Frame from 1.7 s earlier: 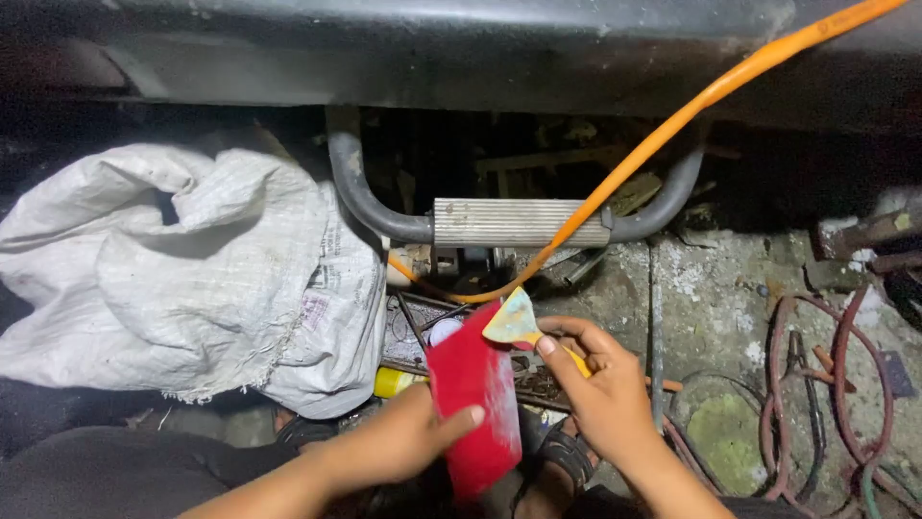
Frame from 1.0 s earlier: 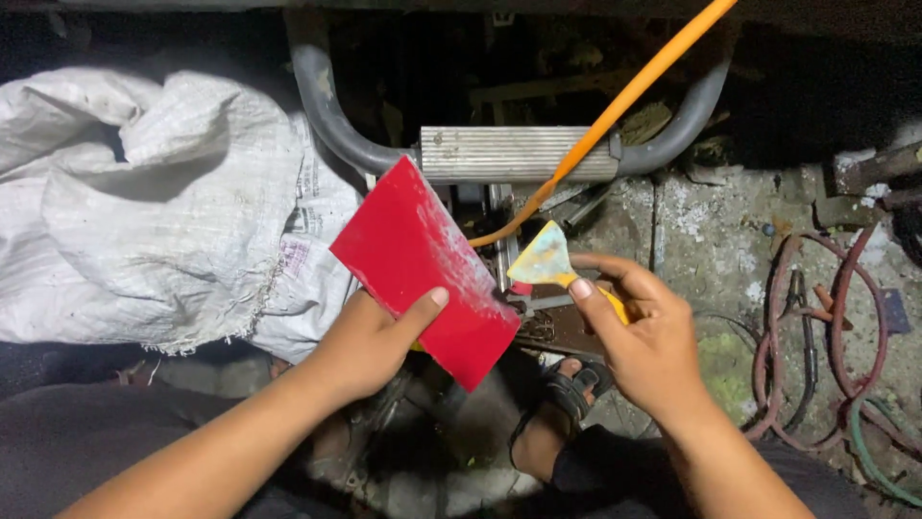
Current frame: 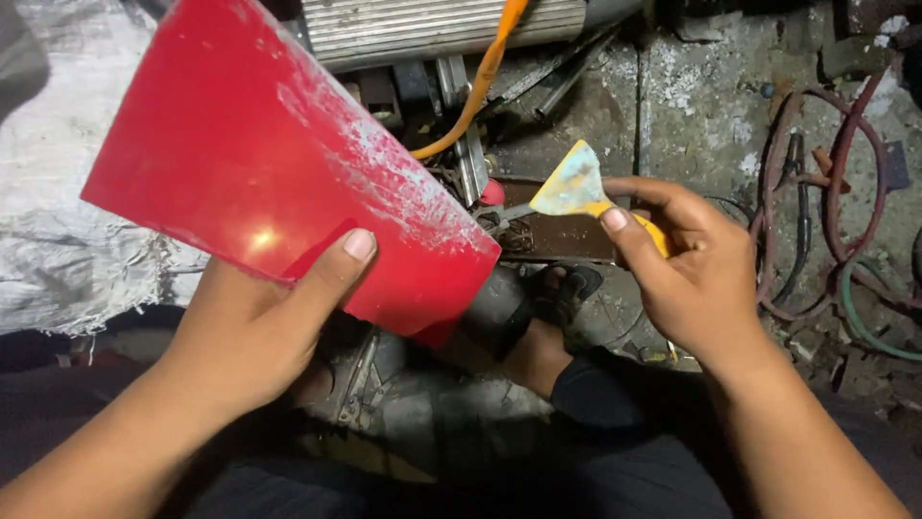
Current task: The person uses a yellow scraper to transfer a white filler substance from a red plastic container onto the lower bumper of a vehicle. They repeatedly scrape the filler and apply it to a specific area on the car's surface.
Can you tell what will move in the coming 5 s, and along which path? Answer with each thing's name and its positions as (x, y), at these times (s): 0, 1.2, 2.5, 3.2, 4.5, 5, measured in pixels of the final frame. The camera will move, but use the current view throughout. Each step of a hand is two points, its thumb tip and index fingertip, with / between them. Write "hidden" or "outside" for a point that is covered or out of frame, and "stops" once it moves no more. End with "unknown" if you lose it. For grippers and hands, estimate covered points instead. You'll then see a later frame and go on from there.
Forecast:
red plastic spreader sheet: (288, 166) (234, 105) (263, 164) (360, 225) (326, 213) (344, 217)
yellow scraper: (594, 200) (473, 161) (454, 179) (470, 183) (469, 211) (443, 219)
left hand: (357, 240)/(360, 219) (269, 152)/(279, 112) (269, 193)/(297, 158) (381, 261)/(395, 248) (340, 242)/(365, 234) (365, 250)/(393, 219)
right hand: (610, 219)/(606, 190) (487, 194)/(479, 137) (476, 193)/(500, 206) (504, 183)/(501, 210) (500, 245)/(493, 201) (477, 263)/(464, 211)

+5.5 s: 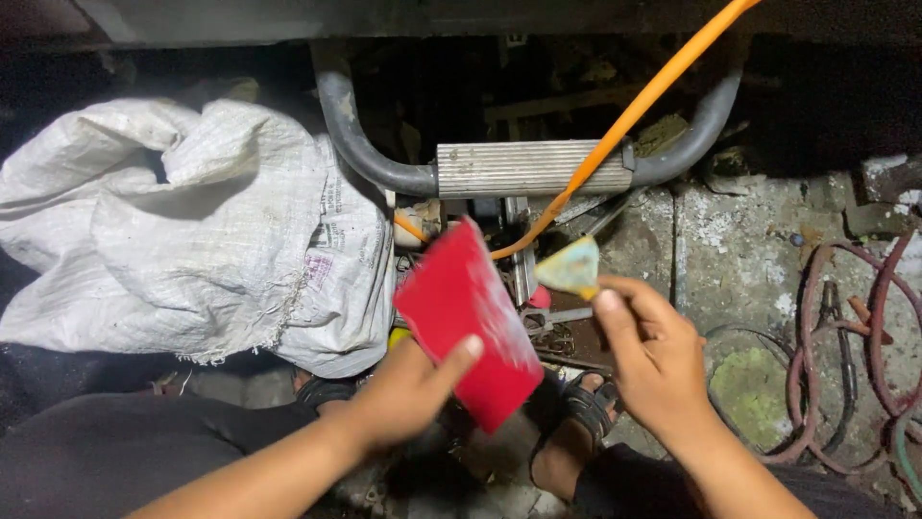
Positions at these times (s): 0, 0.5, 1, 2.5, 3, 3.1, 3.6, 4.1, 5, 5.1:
red plastic spreader sheet: (470, 324) (429, 286) (456, 319) (480, 336) (374, 221) (359, 216) (492, 351) (474, 306) (466, 285) (461, 273)
yellow scraper: (579, 280) (534, 323) (531, 328) (553, 296) (519, 303) (543, 311) (547, 319) (530, 280) (558, 270) (573, 258)
left hand: (475, 344)/(484, 347) (448, 321)/(462, 303) (470, 347)/(488, 327) (485, 362)/(484, 363) (391, 255)/(404, 229) (370, 244)/(380, 217) (469, 370)/(494, 311) (476, 330)/(459, 341) (433, 337)/(458, 278) (454, 312)/(433, 328)
right hand: (604, 299)/(590, 283) (551, 330)/(549, 353) (548, 331)/(545, 351) (576, 314)/(563, 293) (561, 346)/(535, 302) (565, 343)/(544, 304) (546, 341)/(530, 313) (566, 331)/(550, 280) (594, 308)/(569, 278) (600, 304)/(585, 267)

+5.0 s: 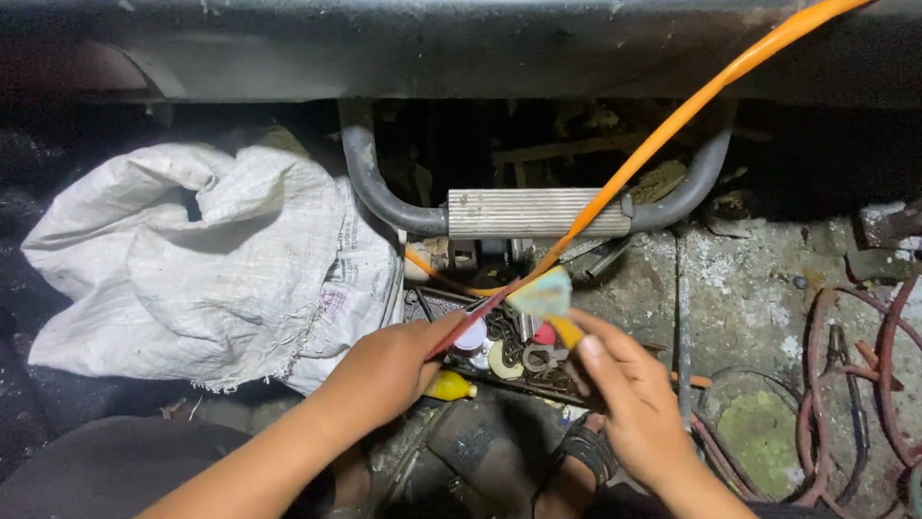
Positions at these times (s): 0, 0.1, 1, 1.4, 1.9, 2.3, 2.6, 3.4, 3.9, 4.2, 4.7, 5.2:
red plastic spreader sheet: (468, 320) (463, 309) (437, 379) (485, 321) (449, 320) (449, 385) (467, 336) (381, 269) (507, 387) (473, 327) (427, 296) (439, 368)
yellow scraper: (555, 307) (569, 297) (521, 323) (561, 315) (504, 326) (530, 328) (532, 326) (541, 353) (567, 369) (580, 318) (511, 340) (517, 333)
left hand: (435, 370)/(460, 313) (456, 346)/(436, 361) (451, 383)/(474, 322) (444, 372)/(475, 319) (458, 340)/(474, 345) (468, 378)/(484, 326) (421, 371)/(453, 320) (400, 306)/(408, 286) (472, 382)/(514, 347) (423, 366)/(462, 308) (443, 322)/(455, 316) (450, 374)/(471, 314)
right hand: (589, 345)/(566, 315) (594, 342)/(581, 306) (549, 339)/(531, 318) (597, 350)/(572, 315) (532, 378)/(517, 335) (550, 347)/(532, 327) (567, 356)/(547, 325) (564, 379)/(543, 348) (546, 361)/(529, 344) (607, 353)/(589, 316) (548, 387)/(515, 339) (534, 350)/(522, 334)

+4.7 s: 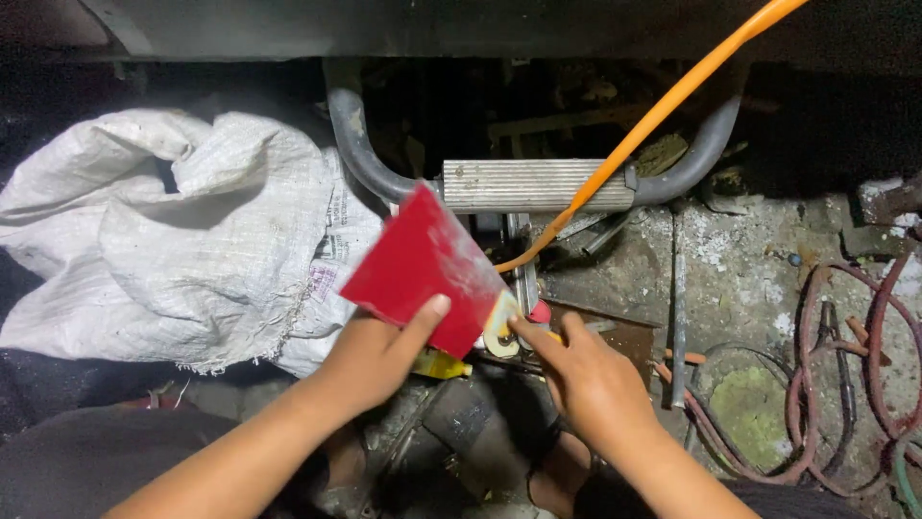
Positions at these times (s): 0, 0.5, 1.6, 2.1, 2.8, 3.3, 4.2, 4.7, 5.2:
red plastic spreader sheet: (425, 274) (439, 349) (373, 267) (464, 317) (377, 257) (470, 304) (401, 243) (404, 238) (451, 238)
yellow scraper: (511, 320) (519, 312) (531, 302) (579, 296) (528, 328) (587, 325) (752, 383) (706, 352) (584, 310)
left hand: (443, 302)/(454, 295) (450, 356)/(474, 292) (408, 310)/(417, 302) (428, 361)/(443, 313) (407, 299)/(420, 288) (458, 335)/(492, 279) (422, 272)/(408, 252) (438, 282)/(427, 260) (492, 283)/(480, 293)
right hand: (548, 369)/(516, 320) (537, 330)/(523, 314) (550, 327)/(539, 302) (607, 335)/(587, 295) (553, 359)/(539, 325) (650, 359)/(625, 311) (768, 427)/(760, 371) (726, 400)/(718, 348) (609, 364)/(581, 325)

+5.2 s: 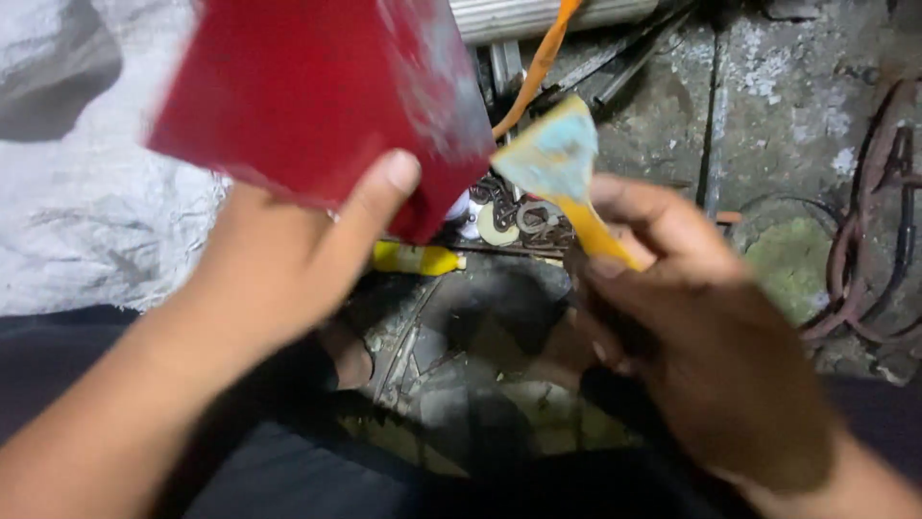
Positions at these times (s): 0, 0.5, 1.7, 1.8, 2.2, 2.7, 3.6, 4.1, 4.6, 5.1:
red plastic spreader sheet: (331, 94) (492, 200) (457, 179) (438, 158) (360, 116) (445, 202) (376, 172) (420, 198) (344, 139) (464, 255)
yellow scraper: (566, 185) (544, 192) (543, 151) (555, 137) (492, 222) (509, 203) (518, 191) (597, 168) (489, 222) (539, 186)
left hand: (405, 161)/(410, 179) (452, 248)/(493, 154) (431, 238)/(456, 191) (441, 211)/(422, 249) (400, 158)/(396, 189) (436, 254)/(426, 234) (395, 208)/(407, 227) (403, 248)/(431, 177) (368, 180)/(404, 170) (414, 269)/(466, 203)
right hand: (601, 261)/(566, 206) (568, 214)/(544, 195) (582, 177)/(556, 153) (583, 176)/(571, 136) (524, 255)/(506, 224) (549, 217)/(521, 201) (547, 215)/(527, 195) (641, 219)/(613, 171) (520, 256)/(497, 218) (513, 239)/(489, 220)

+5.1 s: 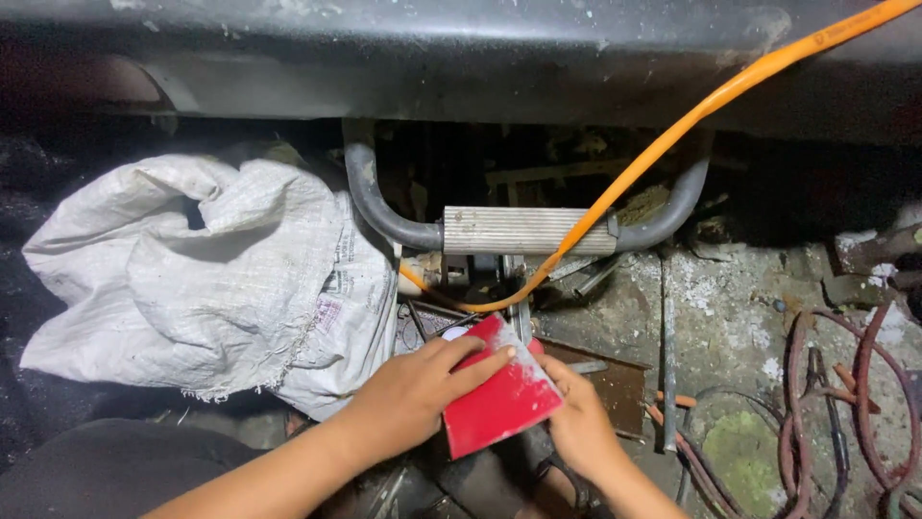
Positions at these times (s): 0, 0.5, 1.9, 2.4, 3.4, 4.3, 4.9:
red plastic spreader sheet: (497, 386) (481, 324) (487, 373) (478, 362) (494, 380) (453, 324) (493, 400)
yellow scraper: (546, 348) (593, 323) (529, 356) (555, 348) (533, 364) (509, 352) (543, 371)
left hand: (457, 393)/(504, 350) (466, 366)/(469, 353) (475, 406)/(499, 341) (481, 376)/(471, 398) (454, 409)/(490, 348) (466, 341)/(474, 362) (468, 416)/(507, 350)
right hand: (527, 382)/(510, 367) (603, 355)/(598, 324) (543, 374)/(529, 352) (570, 373)/(556, 332) (550, 377)/(532, 361) (534, 396)/(520, 360) (539, 380)/(526, 358)

